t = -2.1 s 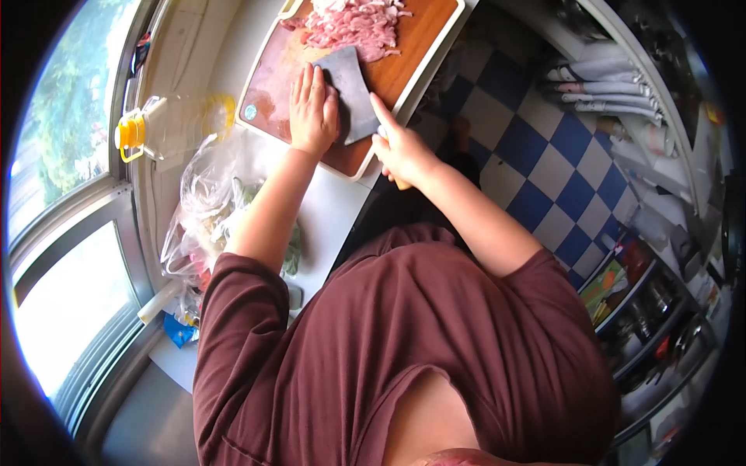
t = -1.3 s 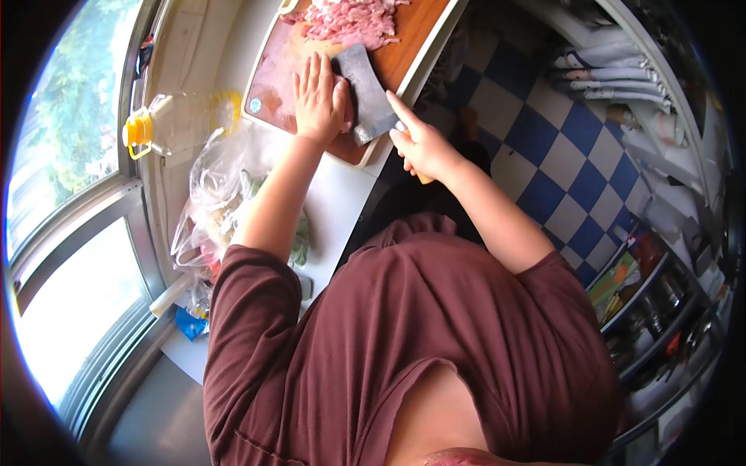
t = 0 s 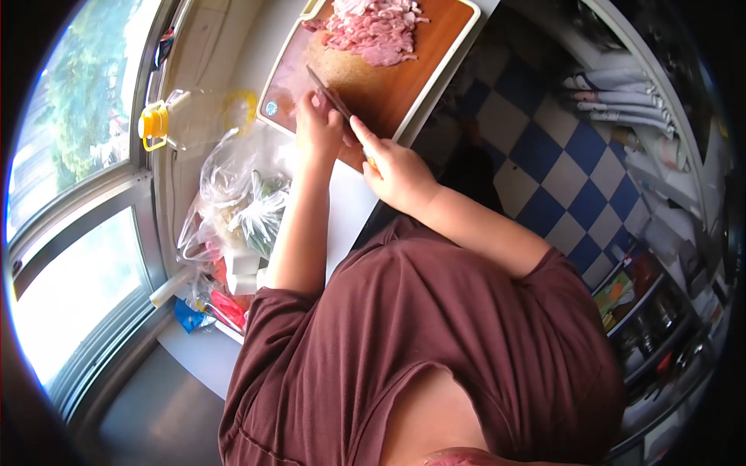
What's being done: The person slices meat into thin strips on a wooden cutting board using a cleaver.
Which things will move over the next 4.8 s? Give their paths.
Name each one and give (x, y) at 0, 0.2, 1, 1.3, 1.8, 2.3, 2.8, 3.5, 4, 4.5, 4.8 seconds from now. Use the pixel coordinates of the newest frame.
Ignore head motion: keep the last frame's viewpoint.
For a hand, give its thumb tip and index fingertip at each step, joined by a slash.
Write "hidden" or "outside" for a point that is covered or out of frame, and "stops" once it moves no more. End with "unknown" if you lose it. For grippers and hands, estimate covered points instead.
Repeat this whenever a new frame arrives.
steel cleaver with wooden handle: (332, 99) (317, 113) (313, 127) (326, 98) (336, 91) (325, 84) (298, 79) (320, 74) (327, 81) (329, 77) (316, 60)
thick slab of raw pink meat: (338, 119) (340, 124) (353, 117) (355, 111) (363, 103) (365, 104) (341, 79) (348, 97) (345, 91) (354, 83) (357, 86)
left hand: (332, 112)/(310, 96) (328, 115)/(313, 117) (333, 119)/(324, 125) (340, 104)/(331, 109) (347, 94)/(343, 102) (346, 92)/(343, 93) (352, 92)/(349, 93) (335, 98)/(332, 102) (349, 88)/(338, 95) (356, 80)/(357, 78) (353, 93)/(342, 85)
right hand: (370, 164)/(357, 118) (370, 174)/(346, 134) (387, 168)/(345, 137) (392, 145)/(353, 109) (404, 143)/(367, 104) (385, 124)/(349, 84) (361, 110)/(325, 84) (372, 111)/(350, 74) (379, 123)/(360, 87) (369, 110)/(365, 86) (349, 80)/(340, 65)

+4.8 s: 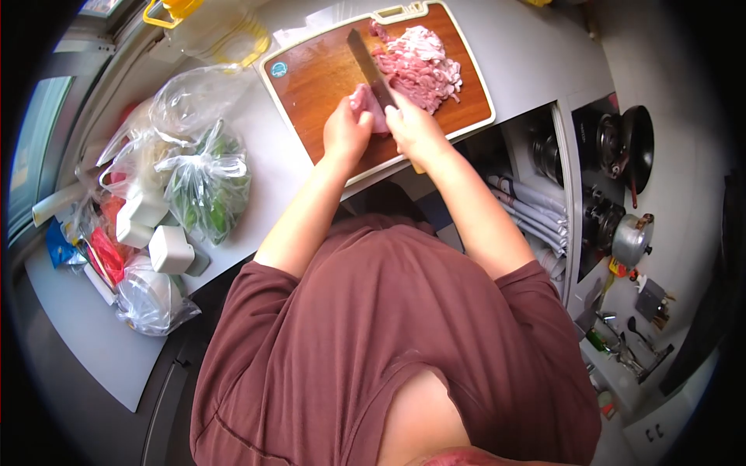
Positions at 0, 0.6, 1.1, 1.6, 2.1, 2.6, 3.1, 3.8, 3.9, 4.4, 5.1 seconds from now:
steel cleaver with wooden handle: (371, 70) (381, 102) (337, 59) (358, 85) (358, 85) (325, 36) (377, 98) (364, 89) (357, 81) (358, 81) (360, 69)
thick slab of raw pink meat: (372, 110) (376, 107) (353, 96) (359, 111) (363, 108) (371, 125) (371, 122) (372, 112) (370, 108) (366, 111) (371, 122)
left hand: (365, 114)/(358, 98) (363, 112)/(352, 102) (358, 110)/(347, 103) (351, 104)/(338, 86) (352, 101)/(346, 90) (367, 116)/(358, 106) (358, 114)/(352, 106) (369, 117)/(361, 106) (363, 112)/(356, 102) (365, 117)/(358, 100) (360, 111)/(355, 104)
right hand: (386, 110)/(382, 88) (402, 149)/(399, 137) (356, 93)/(353, 92) (384, 121)/(378, 105) (375, 116)/(386, 120) (337, 65)/(355, 70) (396, 128)/(405, 132) (381, 126)/(389, 125) (379, 119)/(383, 112) (377, 121)/(387, 118) (373, 106)/(381, 116)

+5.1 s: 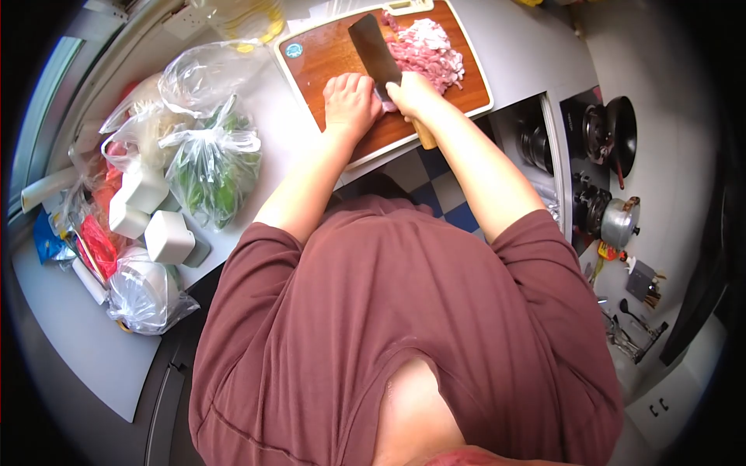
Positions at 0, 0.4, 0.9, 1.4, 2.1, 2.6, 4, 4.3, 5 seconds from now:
steel cleaver with wooden handle: (375, 54) (380, 82) (367, 51) (377, 80) (383, 73) (366, 71) (379, 62) (361, 83) (448, 57)
thick slab of raw pink meat: (385, 103) (382, 98) (379, 99) (381, 96) (380, 102) (381, 95) (365, 103) (363, 106) (351, 79)
left hand: (374, 92)/(370, 85) (374, 93)/(369, 85) (373, 93)/(366, 86) (373, 92)/(368, 86) (375, 104)/(371, 96) (378, 106)/(374, 98) (358, 109)/(355, 101) (363, 113)/(361, 104) (375, 74)/(359, 66)
right hand: (387, 87)/(393, 98) (397, 115)/(406, 119) (380, 88)/(389, 99) (394, 113)/(402, 117) (402, 108)/(412, 111) (384, 108)/(393, 109) (395, 104)/(399, 116) (385, 123)/(386, 129) (451, 95)/(447, 103)

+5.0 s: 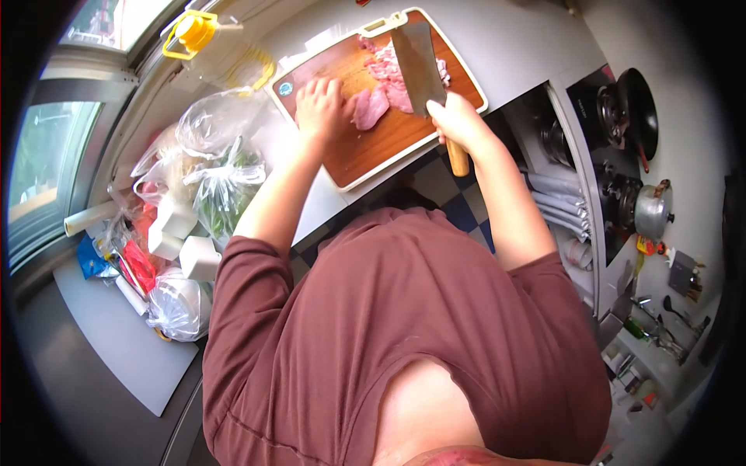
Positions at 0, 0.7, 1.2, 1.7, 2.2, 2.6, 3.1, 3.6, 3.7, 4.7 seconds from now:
steel cleaver with wooden handle: (418, 68) (426, 93) (411, 101) (393, 119) (375, 106) (352, 105) (375, 114) (394, 78) (387, 88) (383, 103)
thick slab of raw pink meat: (343, 106) (311, 113) stops
thin slice of raw pink meat: (369, 107) (371, 135) (382, 117) (378, 114) (377, 114) (371, 118) (377, 122) (386, 110) stops
left hand: (355, 99)/(339, 94) (353, 139)/(343, 127) (390, 117)/(382, 107) (382, 129)/(384, 111) (384, 125)/(378, 117) (384, 130)/(377, 121) (382, 131)/(375, 119) (390, 115)/(384, 108) (389, 118)/(385, 108) (384, 119)/(377, 109)
right hand: (428, 104)/(429, 113) (456, 126)/(449, 125) (446, 122)/(437, 112) (435, 143)/(432, 134) (415, 122)/(419, 123) (391, 118)/(391, 116) (410, 134)/(413, 131) (422, 97)/(424, 95) (420, 108)/(422, 107) (417, 121)/(422, 122)

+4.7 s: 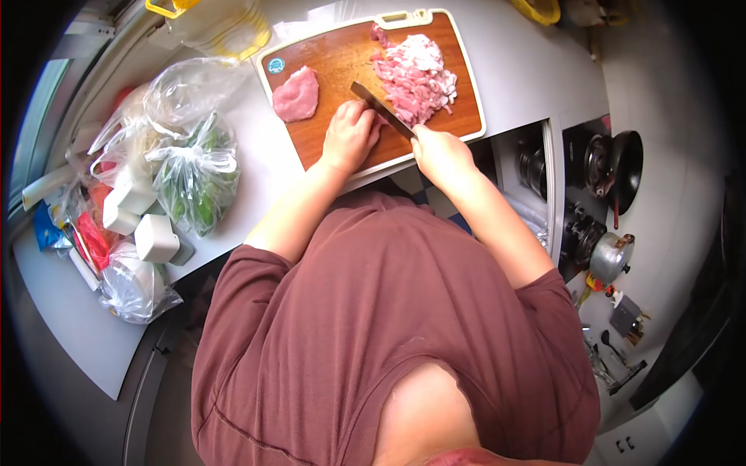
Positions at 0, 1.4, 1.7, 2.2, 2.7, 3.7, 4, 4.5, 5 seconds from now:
steel cleaver with wooden handle: (382, 110) (375, 106) (345, 81) (367, 97) (377, 79) (331, 72) (367, 63) (350, 77) (369, 85)
thin slice of raw pink meat: (378, 118) (374, 121) (370, 121) (373, 120) (373, 125) (359, 116) (368, 109) stops
left hand: (378, 125)/(374, 114) (374, 127)/(369, 115) (373, 127)/(369, 115) (373, 126)/(368, 112) (373, 138)/(371, 122) (364, 121)/(360, 108) stops
right hand: (414, 139)/(418, 141) (408, 136)/(413, 137) (380, 113)/(385, 113) (397, 125)/(400, 123) (401, 111)/(403, 110) (364, 105)/(367, 103) (388, 97)/(386, 100) (373, 110)/(378, 108) (390, 119)/(391, 122)

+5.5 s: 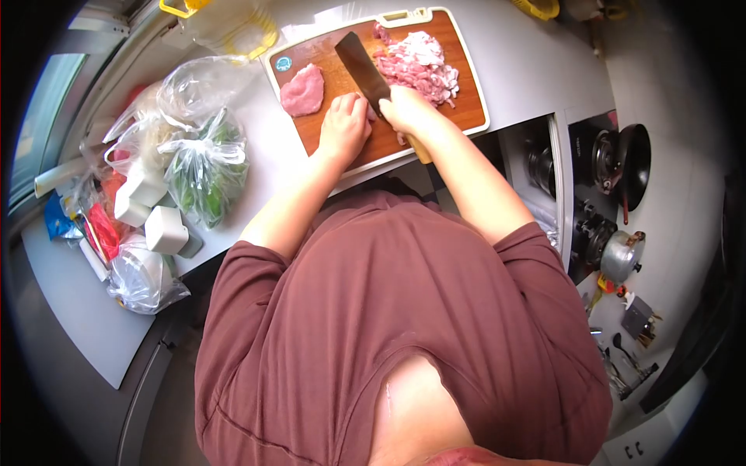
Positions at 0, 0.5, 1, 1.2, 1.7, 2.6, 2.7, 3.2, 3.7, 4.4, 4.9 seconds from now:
steel cleaver with wooden handle: (364, 72) (401, 101) (402, 92) (408, 92) (387, 114) (362, 76) (356, 69) (384, 93) (371, 99) (381, 98) (399, 93)
left hand: (363, 115)/(363, 101) (359, 93)/(362, 95) (369, 115)/(366, 91) (376, 124)/(365, 104) (379, 120)/(380, 108) (383, 115)/(384, 107) (381, 113)/(381, 105) (379, 117)/(376, 110) (374, 118)/(371, 107) stops
right hand: (382, 107)/(387, 115) (416, 132)/(416, 134) (427, 131)/(419, 122) (431, 133)/(424, 119) (423, 148)/(425, 140) (396, 105)/(398, 106) (392, 98)/(392, 98) (416, 124)/(421, 125) (401, 131)/(405, 126) (409, 128)/(414, 128) (423, 125)/(428, 125)

